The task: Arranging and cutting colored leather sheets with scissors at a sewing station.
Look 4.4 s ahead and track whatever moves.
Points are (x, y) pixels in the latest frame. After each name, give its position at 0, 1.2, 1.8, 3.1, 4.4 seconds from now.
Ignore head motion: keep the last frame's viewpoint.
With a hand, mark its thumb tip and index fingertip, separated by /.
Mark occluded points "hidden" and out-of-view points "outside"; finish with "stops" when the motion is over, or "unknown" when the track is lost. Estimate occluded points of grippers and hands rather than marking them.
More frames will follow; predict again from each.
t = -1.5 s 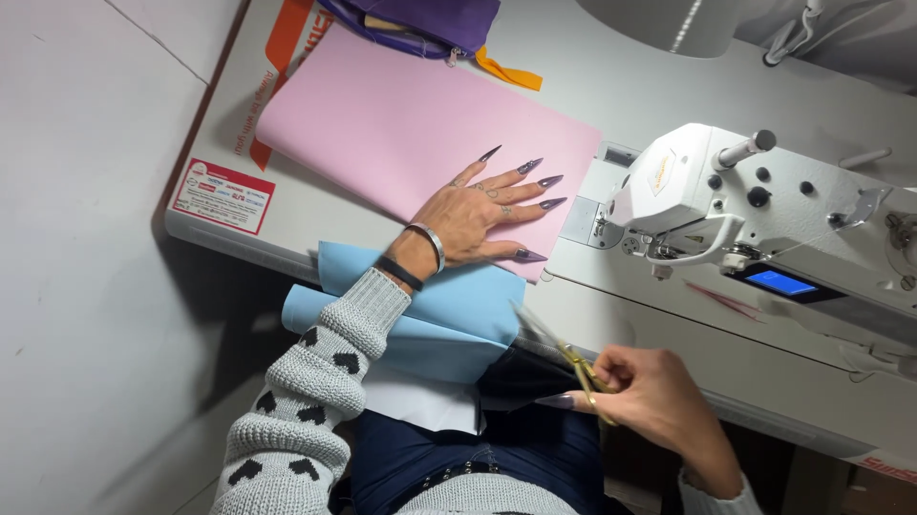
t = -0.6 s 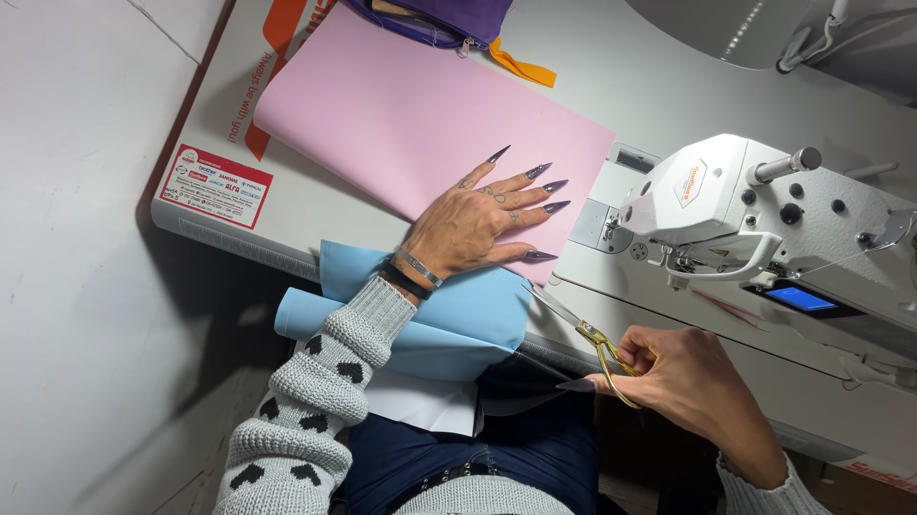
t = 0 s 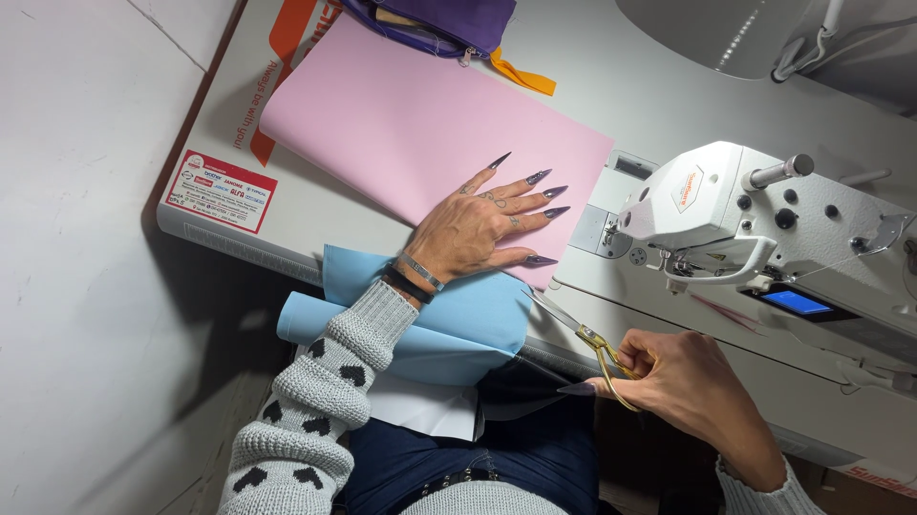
gold-handled scissors: (587, 336) (579, 329) (618, 347) (673, 377) (662, 389)
pink leather sheet: (430, 143) (430, 143) (430, 143) (394, 356) (411, 304)
left hand: (534, 253)/(548, 221) (533, 253)/(547, 220) (519, 208)/(526, 143) (196, 377)/(185, 369) (267, 310)/(265, 309)
right hand: (597, 391)/(641, 389) (582, 385)/(626, 383) (620, 406)/(642, 401) (676, 428)/(700, 421) (658, 445)/(681, 442)

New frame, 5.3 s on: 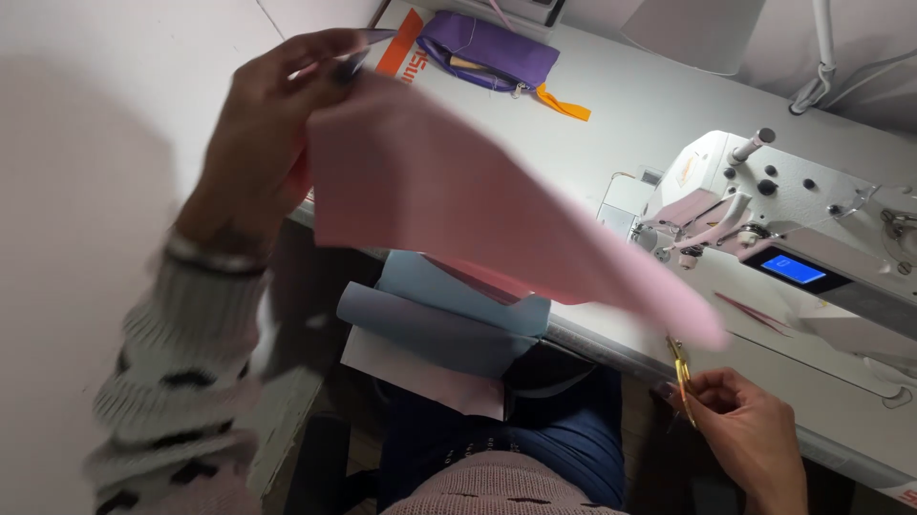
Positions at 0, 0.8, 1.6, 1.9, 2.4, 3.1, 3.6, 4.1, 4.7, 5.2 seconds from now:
gold-handled scissors: (678, 358) (638, 351) (613, 316) (614, 323) (591, 323) (580, 317) (579, 316) (574, 309) (567, 329) (600, 348)
pink leather sheet: (480, 207) (441, 166) (453, 166) (447, 166) (442, 176) (437, 180) (434, 175) (461, 165) (444, 169) (458, 177)
bunch of blue, white and black leather sheets: (447, 332) (447, 332) (430, 298) (430, 295) (427, 305) (419, 304) (415, 301) (420, 298) (406, 297) (418, 302)
left hand: (334, 82)/(346, 36) (516, 277)/(474, 250) (528, 293)/(511, 278) (506, 289)/(510, 275) (496, 304)/(500, 291) (490, 307)/(490, 302) (486, 303)/(490, 295) (491, 302)/(493, 297) (485, 304)/(462, 250) (501, 306)/(515, 264)
right hand: (671, 398)/(685, 401) (653, 409)/(661, 399) (641, 362)/(659, 345) (648, 365)/(668, 346) (622, 349)/(650, 343) (615, 340)/(636, 339) (614, 346)/(635, 338) (608, 341)/(627, 336) (589, 361)/(609, 356) (632, 396)/(638, 385)

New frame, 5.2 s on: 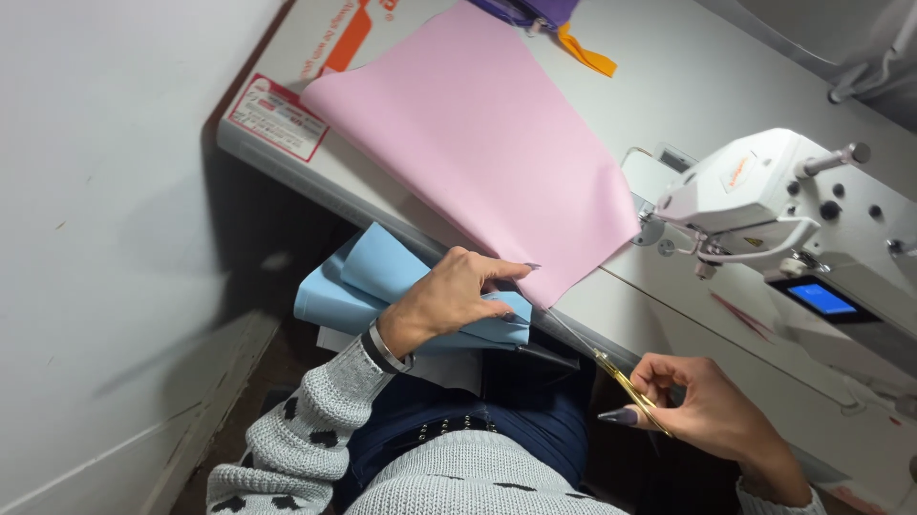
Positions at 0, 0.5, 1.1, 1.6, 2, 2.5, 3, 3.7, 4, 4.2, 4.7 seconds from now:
gold-handled scissors: (605, 362) (603, 352) (687, 423) (721, 451) (658, 298) (588, 90) (628, 41) (554, 232) (507, 300) (505, 290) (499, 280)
pink leather sheet: (480, 154) (492, 150) (505, 125) (389, 43) (342, 145) (386, 220) (364, 228) (395, 267) (387, 276) (375, 284) (376, 280)
bunch of blue, white and black leather sheets: (415, 300) (418, 294) (438, 331) (568, 128) (560, 164) (561, 166) (567, 144) (542, 161) stops
left hand: (509, 312)/(530, 264) (510, 319)/(533, 269) (393, 238)/(380, 99) (467, 57)/outside (465, 160)/(460, 123) (401, 177)/(375, 104) (436, 198)/(419, 186) (429, 201)/(430, 207) (410, 199)/(417, 214) (404, 206)/(409, 220) (396, 214)/(404, 228)
right hand: (632, 419)/(641, 409) (624, 410)/(628, 397) (703, 496)/(685, 454) outside/(709, 486) (612, 359)/(628, 315) (562, 133)/(575, 119) (594, 79)/(606, 89) (562, 249)/(539, 256) (530, 336)/(523, 335) (532, 323)/(524, 327) (525, 311)/(527, 319)

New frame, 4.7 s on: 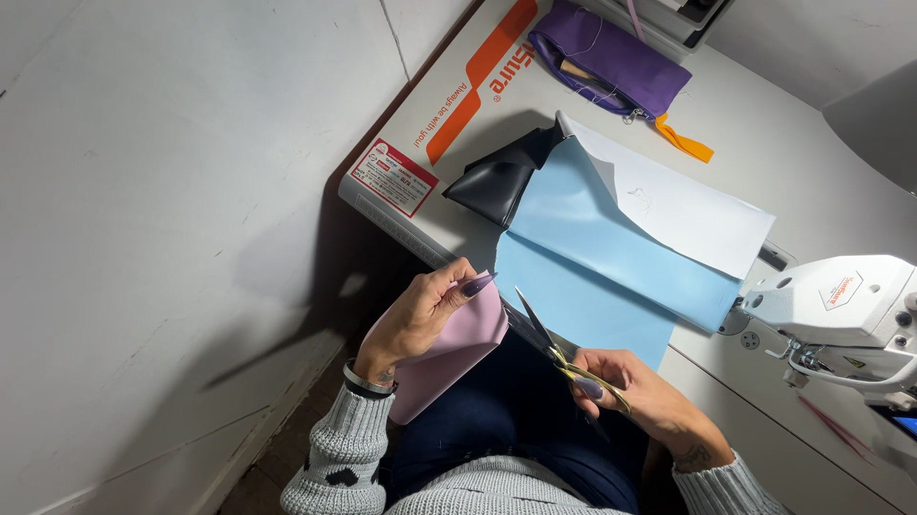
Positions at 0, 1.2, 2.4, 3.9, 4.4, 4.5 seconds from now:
gold-handled scissors: (560, 358) (539, 330) (542, 325) (532, 324) (549, 308) (551, 307)
pink leather sheet: (450, 346) (466, 347) (471, 349) (441, 389) (453, 390) (456, 391)
left hand: (476, 289)/(479, 299) (481, 290)/(488, 307) (481, 298)/(487, 310) (487, 288)/(488, 294) (496, 290)/(497, 297) (494, 290)/(496, 298)
right hand: (586, 396)/(583, 398) (543, 373)/(557, 368) (553, 361)/(556, 361) (533, 364)/(546, 353) (563, 344)/(575, 338) (565, 342)/(578, 337)

